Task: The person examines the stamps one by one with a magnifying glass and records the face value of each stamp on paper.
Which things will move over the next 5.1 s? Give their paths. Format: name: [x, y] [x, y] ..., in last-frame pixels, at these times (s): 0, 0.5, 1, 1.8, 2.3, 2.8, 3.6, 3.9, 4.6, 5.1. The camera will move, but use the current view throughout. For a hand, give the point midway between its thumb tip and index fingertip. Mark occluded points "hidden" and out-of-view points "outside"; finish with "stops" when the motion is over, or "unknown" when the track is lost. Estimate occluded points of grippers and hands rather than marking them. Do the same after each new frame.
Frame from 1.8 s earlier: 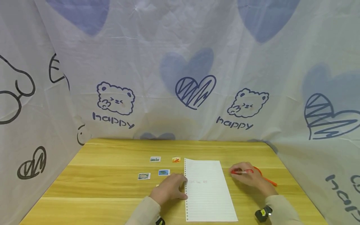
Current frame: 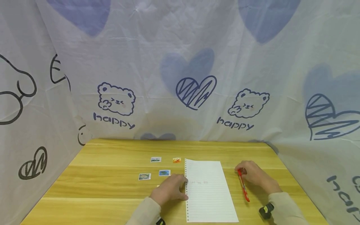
red pen: [243, 185] [238, 187] stops
right hand: [234, 170] [231, 172] [231, 172] [234, 165] [243, 167] [251, 168] [256, 170] [258, 170] [258, 173] [260, 175]

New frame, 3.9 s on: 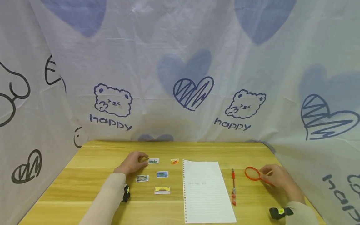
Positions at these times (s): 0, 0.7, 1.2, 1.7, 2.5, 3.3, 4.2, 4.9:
orange magnifying glass: [259, 177] [259, 177] [260, 177] [260, 177] [238, 161] [203, 154] [182, 153] [169, 155]
right hand: [255, 170] [255, 173] [257, 175] [258, 176] [238, 162] [205, 154] [185, 152] [173, 154]

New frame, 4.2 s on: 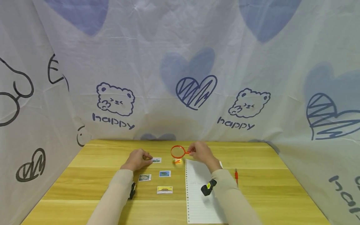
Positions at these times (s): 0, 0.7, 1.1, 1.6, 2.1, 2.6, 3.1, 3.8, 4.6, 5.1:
orange magnifying glass: [185, 153] [171, 154] [168, 155] [167, 157] [166, 158] [167, 158] [167, 158] [168, 157] [201, 162] [223, 161]
right hand: [188, 152] [175, 153] [173, 154] [171, 155] [172, 156] [172, 156] [172, 156] [173, 155] [203, 161] [224, 161]

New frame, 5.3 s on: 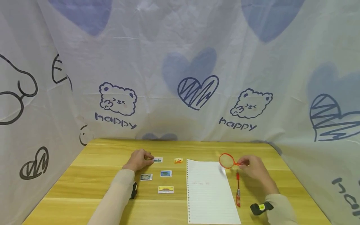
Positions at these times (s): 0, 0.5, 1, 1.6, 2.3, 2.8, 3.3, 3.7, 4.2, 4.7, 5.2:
orange magnifying glass: [233, 162] [253, 169] [266, 173] [270, 177] stops
left hand: [154, 157] [154, 157] [154, 157] [154, 157] [154, 158] [154, 157] [154, 156] [168, 159] [185, 175] [188, 185] [187, 185]
right hand: [234, 163] [253, 169] [266, 173] [270, 177] [269, 174] [251, 167] [239, 174] [233, 175] stops

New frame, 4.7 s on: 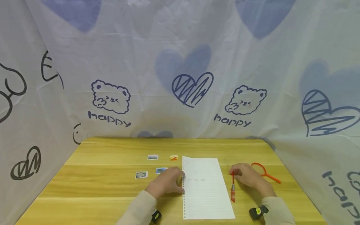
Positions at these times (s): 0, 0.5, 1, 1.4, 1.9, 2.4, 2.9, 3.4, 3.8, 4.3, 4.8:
red pen: [233, 184] [231, 184] [230, 184] [233, 185] [232, 177] [232, 168] [232, 156] [233, 156] [229, 159] [225, 161] [225, 166]
right hand: [227, 173] [228, 173] [228, 173] [228, 173] [228, 168] [224, 165] [222, 163] [221, 161] [216, 164] [213, 166] [211, 169]

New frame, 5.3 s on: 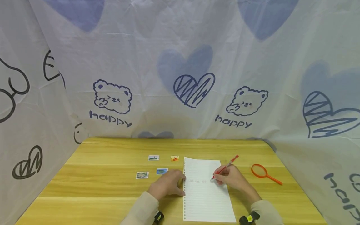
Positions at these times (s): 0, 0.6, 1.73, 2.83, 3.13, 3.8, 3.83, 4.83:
red pen: [224, 168] [223, 169] [224, 168] [225, 168] [225, 168] [224, 168] [224, 168] [231, 162]
right hand: [211, 172] [210, 173] [211, 174] [212, 173] [212, 173] [212, 173] [212, 173] [217, 167]

